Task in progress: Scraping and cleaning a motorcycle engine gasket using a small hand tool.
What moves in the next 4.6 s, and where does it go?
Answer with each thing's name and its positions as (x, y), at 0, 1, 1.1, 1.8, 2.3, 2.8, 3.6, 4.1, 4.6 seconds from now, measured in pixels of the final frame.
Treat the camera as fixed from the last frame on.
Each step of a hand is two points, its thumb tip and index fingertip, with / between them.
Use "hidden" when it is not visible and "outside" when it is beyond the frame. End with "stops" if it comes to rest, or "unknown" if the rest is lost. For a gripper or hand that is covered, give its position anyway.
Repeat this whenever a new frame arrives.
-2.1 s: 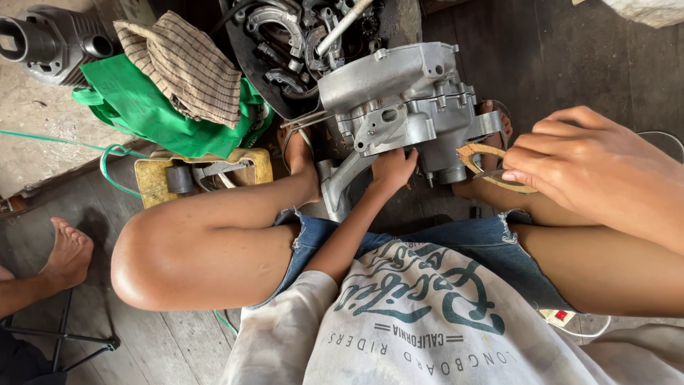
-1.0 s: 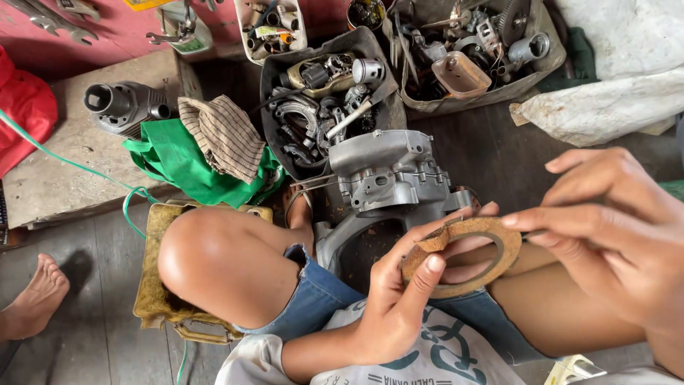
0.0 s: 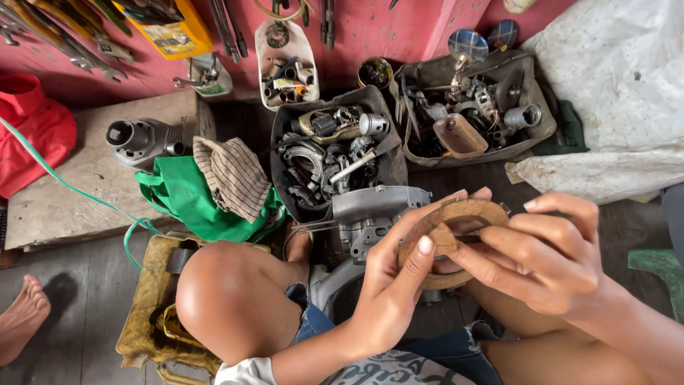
brown ring-shaped gasket: (454, 244) (327, 180) (363, 190) (422, 221) (435, 243) (430, 264) (425, 262) (417, 263) (423, 255)
small metal scraper blade: (468, 238) (457, 209) (454, 211) (442, 221) (444, 227) (437, 246) (431, 247) (429, 250) (421, 239)
left hand: (429, 242)/(462, 196) (291, 194)/(287, 161) (330, 195)/(341, 163) (391, 221)/(421, 194) (403, 241)/(435, 215) (413, 255)/(436, 233) (412, 254)/(428, 232) (409, 255)/(427, 233) (406, 245)/(421, 225)
right hand: (466, 236)/(453, 248) (472, 215)/(467, 201) (467, 217)/(462, 201) (458, 231)/(456, 211) (463, 239)/(456, 220) (455, 259)/(452, 250) (451, 259)/(443, 244) (465, 253)/(442, 247) (447, 251)/(431, 238)

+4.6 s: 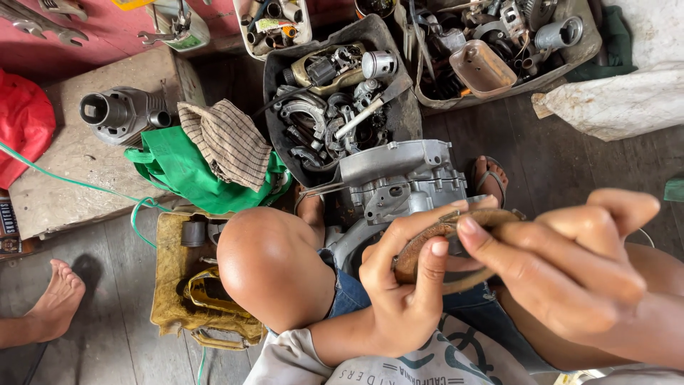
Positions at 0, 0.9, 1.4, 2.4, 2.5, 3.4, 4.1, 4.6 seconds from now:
brown ring-shaped gasket: (457, 249) (474, 232) (481, 247) (467, 238) (468, 241) (470, 238) (481, 237) (480, 238)
small metal scraper blade: (453, 226) (468, 214) (486, 222) (475, 223) (472, 227) (453, 244) (459, 237) (460, 241)
left hand: (437, 240)/(452, 209) (432, 228)/(464, 195) (434, 252)/(468, 221) (415, 247)/(454, 196) (412, 247)/(454, 199) (424, 256)/(462, 206) (439, 259)/(464, 195) (436, 258)/(462, 199)
right hand: (488, 242)/(466, 224) (481, 234)/(488, 228) (501, 238)/(505, 227) (492, 235)/(489, 228) (490, 239)/(487, 234) (478, 247)/(464, 247) (490, 255)/(477, 233) (481, 252)/(483, 243)

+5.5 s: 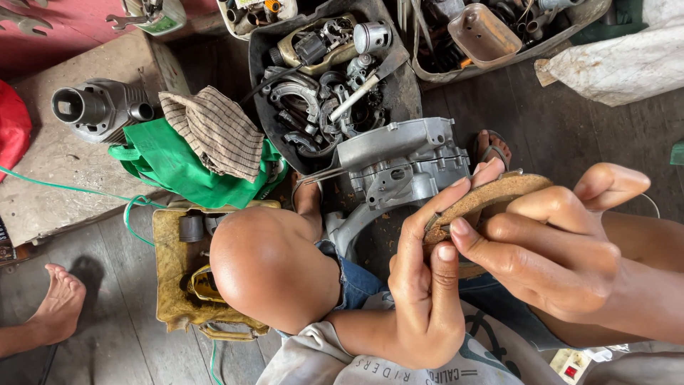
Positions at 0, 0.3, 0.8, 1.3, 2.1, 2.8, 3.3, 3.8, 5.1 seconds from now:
brown ring-shaped gasket: (487, 219) (495, 218) (484, 229) (490, 235) (473, 217) (475, 223) (473, 229) (469, 215) (475, 216)
small metal scraper blade: (447, 228) (447, 227) (451, 224) (454, 241) (430, 207) (448, 225) (444, 232) (434, 226) (440, 220)
left hand: (444, 249)/(463, 185) (450, 242)/(476, 188) (448, 244)/(481, 185) (460, 249)/(494, 205) (442, 235)/(447, 157) (441, 246)/(461, 172) (446, 245)/(475, 186) (435, 244)/(448, 174) (449, 229)/(468, 170)
right hand: (487, 236)/(462, 234) (490, 237)/(466, 232) (494, 232)/(464, 225) (495, 245)/(474, 237) (476, 231)/(452, 208) (474, 241)/(458, 233) (471, 241)/(461, 236) (456, 233)/(444, 231) (474, 218)/(452, 217)

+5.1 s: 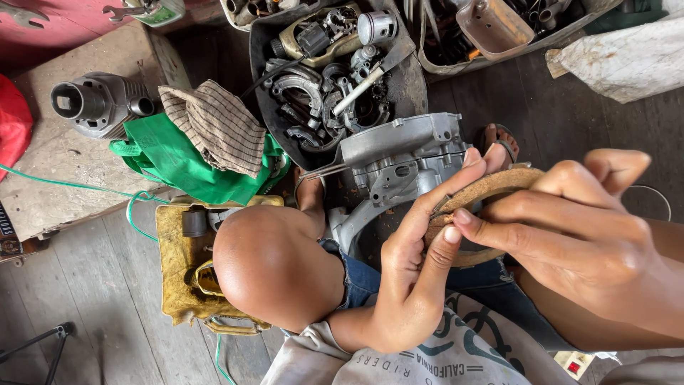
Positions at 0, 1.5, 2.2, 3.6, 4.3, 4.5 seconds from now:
brown ring-shaped gasket: (485, 214) (501, 231) (505, 238) hidden (513, 219) (556, 230)
small metal scraper blade: (447, 217) (476, 247) (465, 234) (469, 230) (479, 217) (500, 235)
left hand: (457, 228)/(478, 165) (474, 263)/(493, 181) (462, 252)/(494, 183) (381, 261)/(412, 226) (461, 253)/(474, 167) (487, 279)/(517, 179)
right hand: (483, 215)/(460, 214) (530, 260)/(502, 231) (507, 222)/(486, 223) (556, 201)/(492, 215) (528, 227)/(499, 212) (549, 250)/(522, 226)

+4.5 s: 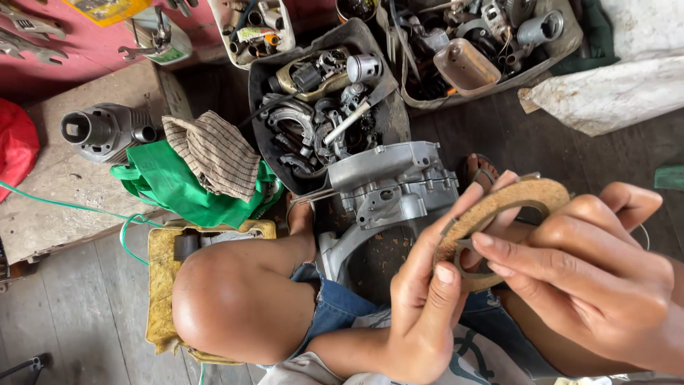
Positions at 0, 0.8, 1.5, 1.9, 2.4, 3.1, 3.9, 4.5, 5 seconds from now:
brown ring-shaped gasket: (502, 231) (495, 244) (472, 234) (465, 231) (465, 230) (467, 235) (464, 235) (465, 238) (469, 231)
small metal scraper blade: (466, 244) (463, 258) (440, 244) (436, 240) (424, 239) (440, 234) (435, 239) (440, 241) (437, 245)
left hand: (446, 273)/(473, 192) (443, 276)/(479, 209) (430, 255)/(461, 201) (426, 252)/(458, 197) (432, 247)/(453, 201) (431, 258)/(456, 196) (429, 257)/(454, 197) (432, 264)/(457, 204) (442, 253)/(461, 203)
right hand: (508, 256)/(484, 235) (485, 268)/(478, 259) (467, 261)/(452, 245) (469, 252)/(446, 246) (457, 249)/(436, 236) (475, 253)/(461, 237) (473, 254)/(459, 240) (475, 258)/(462, 243) (460, 257)/(449, 248)

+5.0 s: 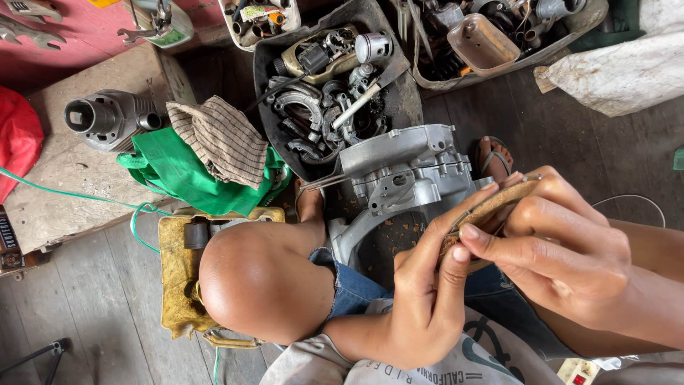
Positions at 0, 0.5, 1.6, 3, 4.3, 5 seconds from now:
brown ring-shaped gasket: (493, 220) (495, 225) hidden (546, 233) (525, 236) (517, 238)
small metal scraper blade: (455, 234) (471, 214) (557, 220) (506, 232) (476, 235) (474, 246)
left hand: (464, 244)/(484, 191) (496, 273)/(478, 177) (413, 275)/(429, 250) (478, 265)/(504, 193) (480, 263)/(513, 210) (481, 268)/(517, 210)
right hand: (481, 247)/(469, 237) (505, 242)/(492, 212) (576, 249)/(576, 217) (535, 247)/(525, 230) (519, 246)/(489, 241) (526, 247)/(489, 242)

